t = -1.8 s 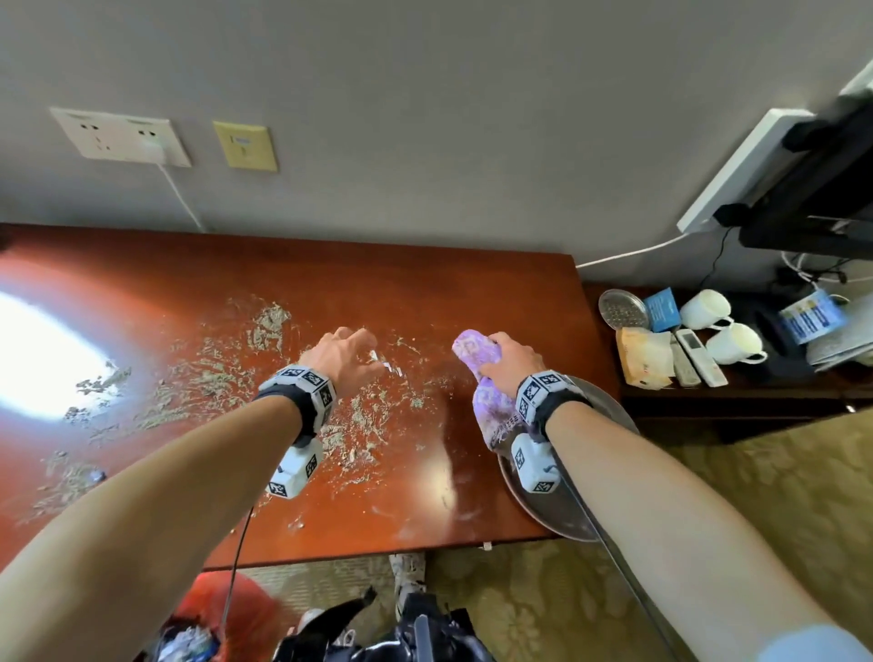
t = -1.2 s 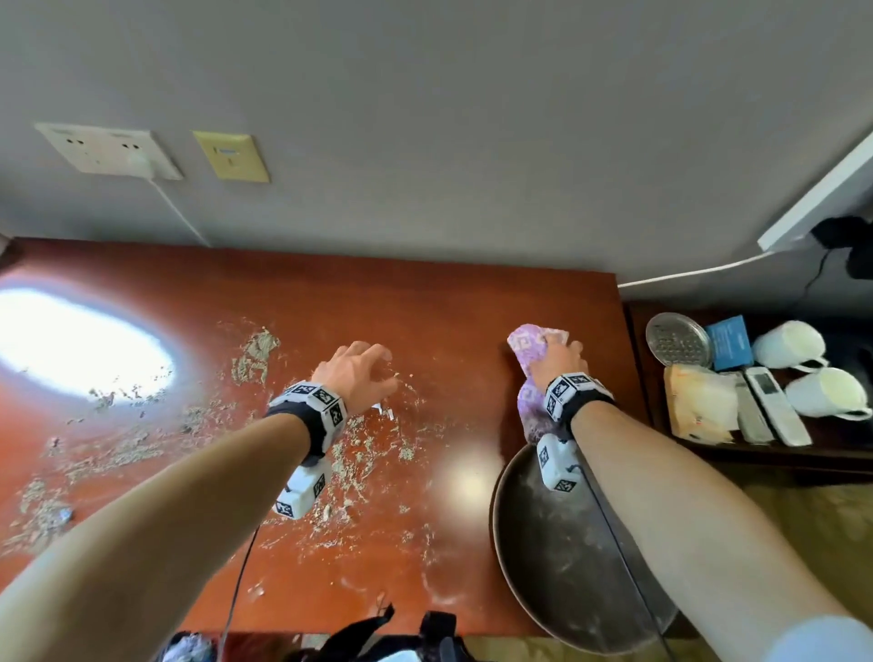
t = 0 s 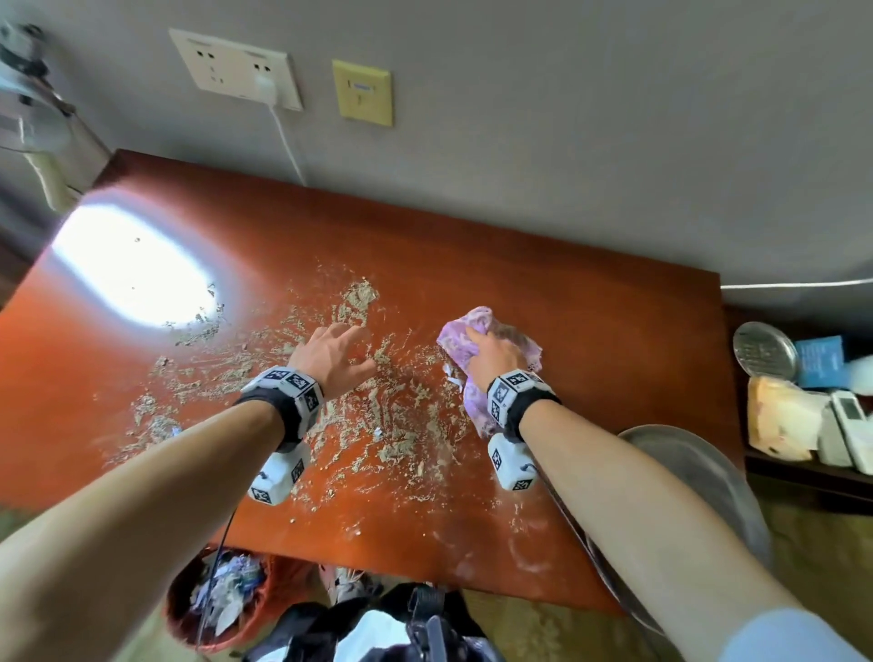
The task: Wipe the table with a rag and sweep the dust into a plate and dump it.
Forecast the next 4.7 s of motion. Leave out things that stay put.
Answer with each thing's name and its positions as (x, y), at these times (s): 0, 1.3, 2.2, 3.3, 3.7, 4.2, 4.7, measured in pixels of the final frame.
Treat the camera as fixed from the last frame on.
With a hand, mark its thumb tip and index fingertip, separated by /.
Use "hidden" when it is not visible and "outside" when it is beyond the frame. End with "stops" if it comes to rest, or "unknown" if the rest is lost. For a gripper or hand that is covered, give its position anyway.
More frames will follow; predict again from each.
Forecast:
purple rag: (476, 352) (447, 339) (425, 289) (341, 329) (413, 295) (368, 336) (398, 266)
beige dust and paper scraps: (348, 403) (355, 411) (319, 389) (300, 395) (316, 394) (326, 399) (323, 395)
left hand: (377, 364)/(371, 344) (347, 385)/(333, 361) (283, 361)/(276, 340) (262, 361)/(259, 345) (265, 372)/(262, 352) (265, 374)/(260, 354) (239, 351)/(235, 335)
right hand: (488, 355)/(470, 324) (439, 358)/(422, 328) (437, 282)/(425, 258) (355, 342)/(318, 328) (427, 302)/(396, 276) (374, 348)/(346, 329) (403, 272)/(392, 237)

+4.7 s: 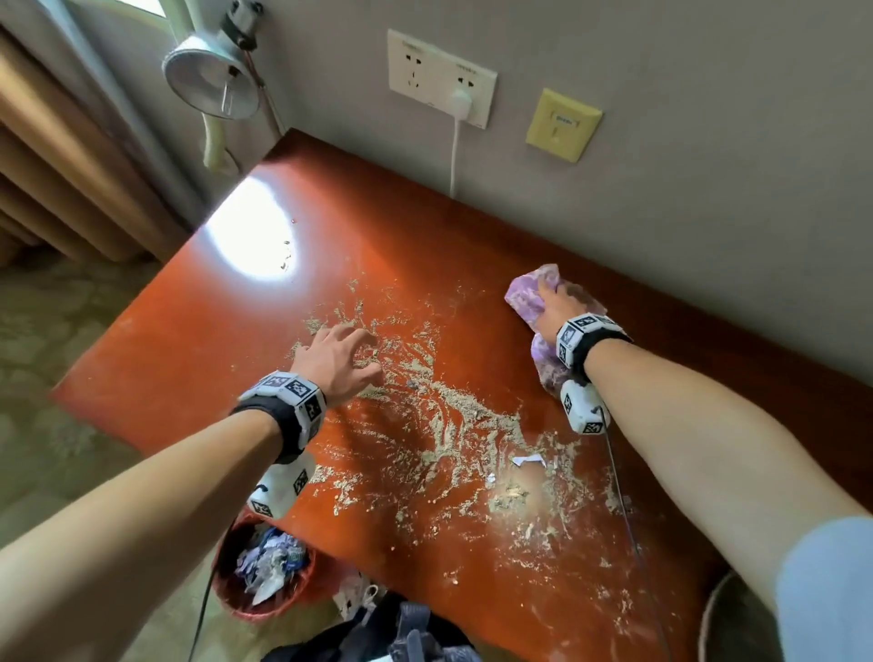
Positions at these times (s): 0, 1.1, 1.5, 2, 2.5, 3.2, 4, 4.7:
purple rag: (540, 307) (426, 335) (446, 286) (447, 265) (389, 333) (409, 240) (344, 302) (350, 226)
beige dust and paper scraps: (443, 423) (443, 423) (443, 423) (443, 423) (364, 404) (359, 397) (318, 405) (347, 404)
left hand: (382, 364)/(376, 344) (248, 400)/(249, 373) (242, 359)/(246, 335) (245, 325)/(248, 309) (236, 343)/(242, 322) (228, 301)/(233, 287) (215, 335)/(223, 317) (197, 320)/(203, 307)
right hand: (546, 315)/(541, 275) (450, 348)/(433, 307) (459, 303)/(448, 259) (432, 295)/(432, 252) (404, 346)/(376, 318) (405, 261)/(397, 223) (360, 314)/(331, 290) (351, 245)/(330, 225)

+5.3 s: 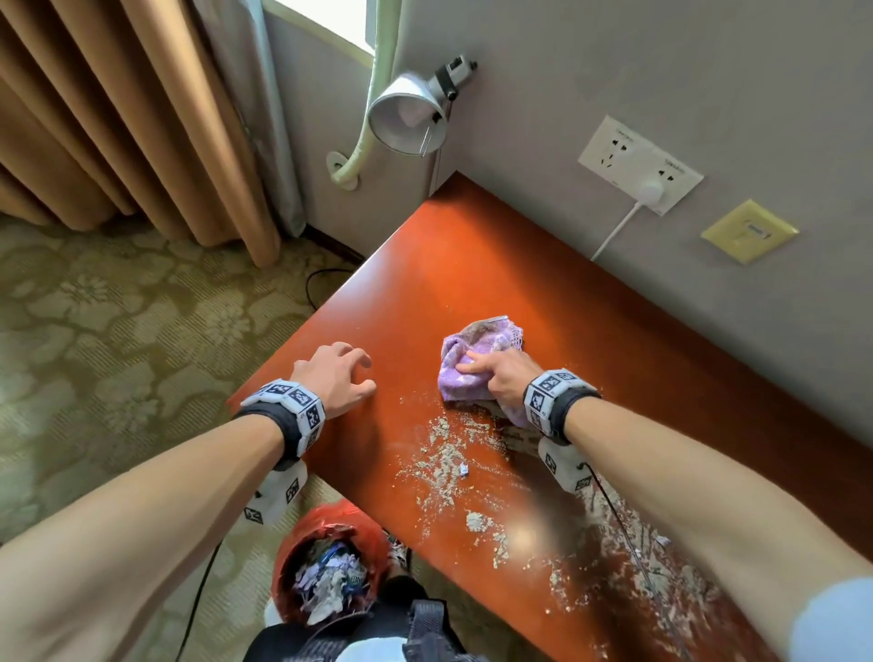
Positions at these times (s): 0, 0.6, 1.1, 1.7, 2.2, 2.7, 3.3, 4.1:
purple rag: (476, 358) (359, 302) (343, 357) (416, 356) (397, 350) (381, 354) (401, 390) (427, 430)
beige dust and paper scraps: (498, 478) (526, 489) (526, 489) (526, 489) (526, 489) (526, 489) (498, 503) (558, 532)
left hand: (372, 378)/(370, 363) (258, 408)/(255, 392) (284, 404)/(273, 372) (407, 392)/(411, 330) (399, 359)/(391, 333) (388, 393)/(380, 337) (411, 441)/(414, 390) (458, 484)/(443, 430)
right hand: (500, 378)/(458, 365) (366, 315)/(347, 295) (366, 383)/(335, 382) (449, 384)/(444, 328) (433, 320)/(436, 320) (412, 361)/(390, 347) (428, 411)/(415, 390) (462, 446)/(443, 425)

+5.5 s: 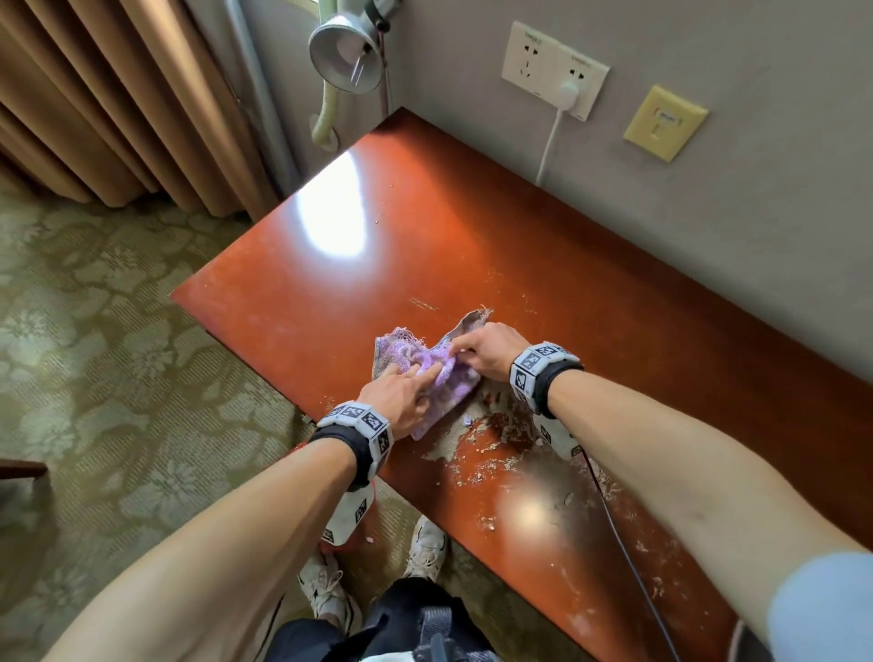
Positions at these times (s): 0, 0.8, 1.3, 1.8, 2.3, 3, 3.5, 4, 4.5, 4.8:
purple rag: (430, 370) (403, 286) (428, 296) (475, 342) (514, 375) (470, 308) (371, 331) (372, 366) (384, 390) (399, 403)
beige dust and paper scraps: (484, 430) (499, 412) (499, 412) (514, 421) (550, 453) (482, 442) (482, 442) (482, 442) (462, 439) (475, 445)
left hand: (425, 395)/(442, 358) (376, 315)/(403, 277) (421, 338)/(439, 303) (470, 386)/(488, 348) (500, 401)/(528, 382) (450, 326)/(471, 311) (351, 369)/(375, 333) (362, 426)/(380, 372) (396, 452)/(399, 397) (411, 466)/(412, 409)
right hand: (453, 355)/(447, 356) (425, 292)/(406, 279) (458, 317)/(437, 305) (506, 358)/(482, 344) (548, 380)/(525, 374) (490, 318)/(477, 301) (391, 358)/(388, 334) (401, 392)/(383, 371) (419, 419)/(398, 393) (435, 429)/(410, 404)

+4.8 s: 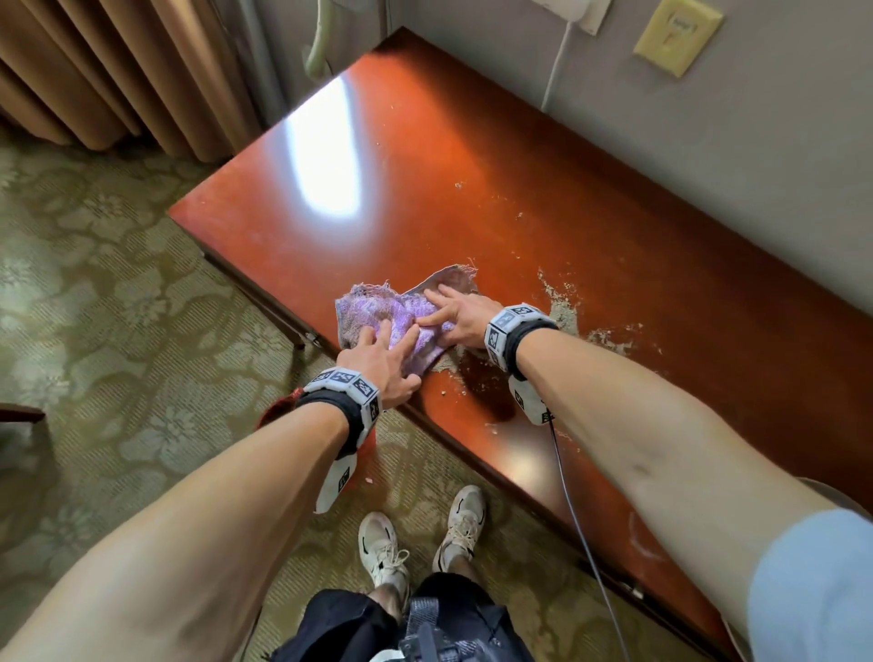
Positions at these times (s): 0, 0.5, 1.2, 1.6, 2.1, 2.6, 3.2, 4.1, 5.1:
purple rag: (404, 317) (477, 344) (487, 280) (489, 211) (533, 234) (570, 326) (588, 301) (624, 278) (643, 367)
beige dust and paper scraps: (477, 364) (550, 376) (555, 362) (555, 362) (555, 362) (555, 390) (560, 410) stops
left hand: (417, 373)/(417, 321) (508, 408)/(499, 353) (481, 299)/(502, 261) (482, 236)/(502, 203) (512, 257)/(543, 239) (541, 335)/(575, 336) (562, 298)/(598, 301) (583, 277)/(628, 285) (644, 375)/(647, 369)
right hand: (440, 343)/(415, 321) (511, 353)/(487, 342) (524, 271)/(504, 263) (532, 215)/(509, 207) (560, 257)/(546, 248) (587, 353)/(577, 341) (625, 315)/(608, 305) (637, 309)/(629, 303) (667, 396)/(656, 386)

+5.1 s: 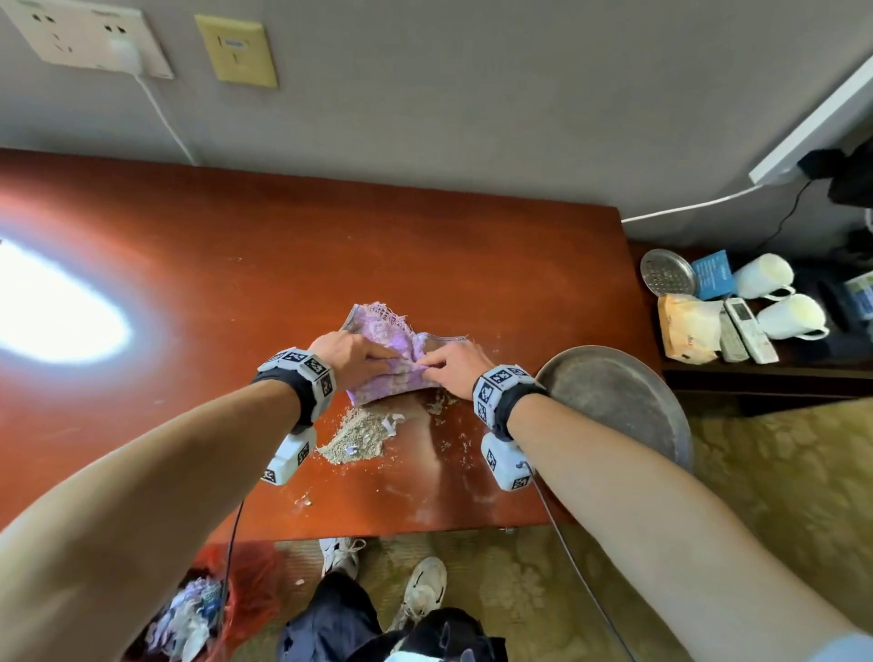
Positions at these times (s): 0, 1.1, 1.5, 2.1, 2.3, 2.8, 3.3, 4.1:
purple rag: (396, 354) (446, 362) (425, 380) (474, 358) (479, 364) (460, 386) (439, 393) (408, 419)
beige dust and paper scraps: (360, 434) (360, 434) (362, 438) (361, 440) (361, 440) (371, 438) (364, 439) (349, 448)
left hand: (396, 362)/(402, 351) (422, 376)/(447, 370) (407, 385)/(429, 387) (453, 352)/(484, 359) (457, 360)/(489, 372) (435, 381)/(464, 397) (429, 408)/(441, 405) (395, 416)/(404, 419)
right hand: (426, 365)/(419, 359) (454, 405)/(455, 391) (449, 408)/(449, 400) (500, 396)/(490, 386) (504, 409)/(489, 395) (481, 432)/(472, 444) (449, 439)/(450, 432) (420, 461)/(416, 476)

